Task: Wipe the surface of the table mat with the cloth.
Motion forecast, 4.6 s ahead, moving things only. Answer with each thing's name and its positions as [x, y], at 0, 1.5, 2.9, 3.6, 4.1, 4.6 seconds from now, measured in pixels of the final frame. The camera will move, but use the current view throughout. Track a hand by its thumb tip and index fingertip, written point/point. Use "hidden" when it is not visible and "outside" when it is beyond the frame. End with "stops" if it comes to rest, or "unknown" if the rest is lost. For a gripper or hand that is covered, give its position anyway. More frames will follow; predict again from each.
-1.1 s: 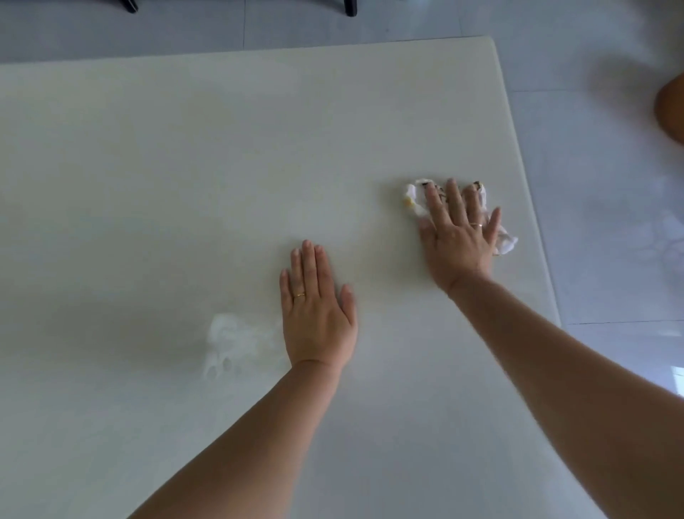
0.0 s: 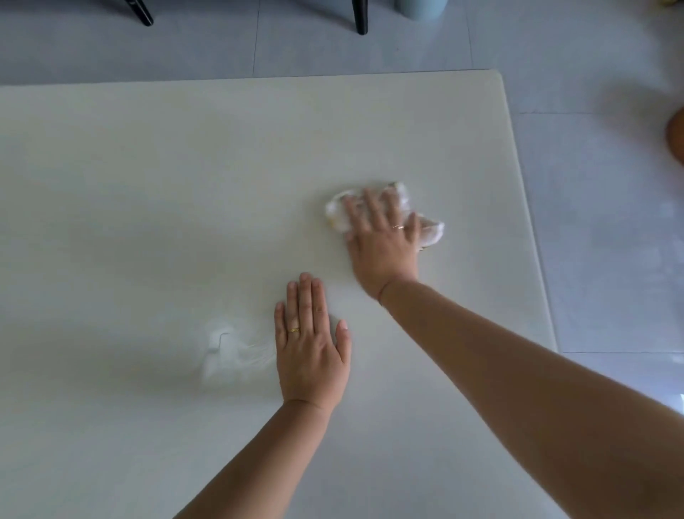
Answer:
white cloth with cartoon print: [382, 216] [382, 110] [493, 181] [496, 275] [542, 341] [538, 414]
left hand: [337, 321]/[311, 285] [348, 218]/[321, 187] [350, 217]/[319, 183] [404, 324]/[375, 285] [400, 341]/[372, 300] [426, 446]/[400, 394]
right hand: [354, 227]/[353, 192] [360, 127]/[354, 95] [465, 184]/[475, 151] [468, 297]/[467, 259] [512, 352]/[524, 311] [498, 418]/[516, 378]

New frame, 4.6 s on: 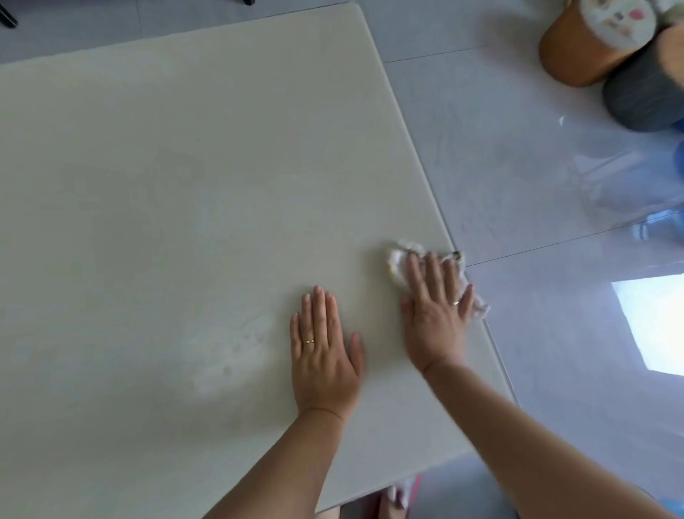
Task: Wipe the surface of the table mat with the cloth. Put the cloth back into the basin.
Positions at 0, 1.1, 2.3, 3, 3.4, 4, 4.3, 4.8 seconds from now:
white cloth with cartoon print: [435, 279] [465, 421] outside hidden hidden hidden hidden outside
left hand: [351, 331]/[324, 299] [382, 407]/[352, 370] outside unknown
right hand: [407, 294]/[413, 257] [454, 451]/[436, 413] outside unknown

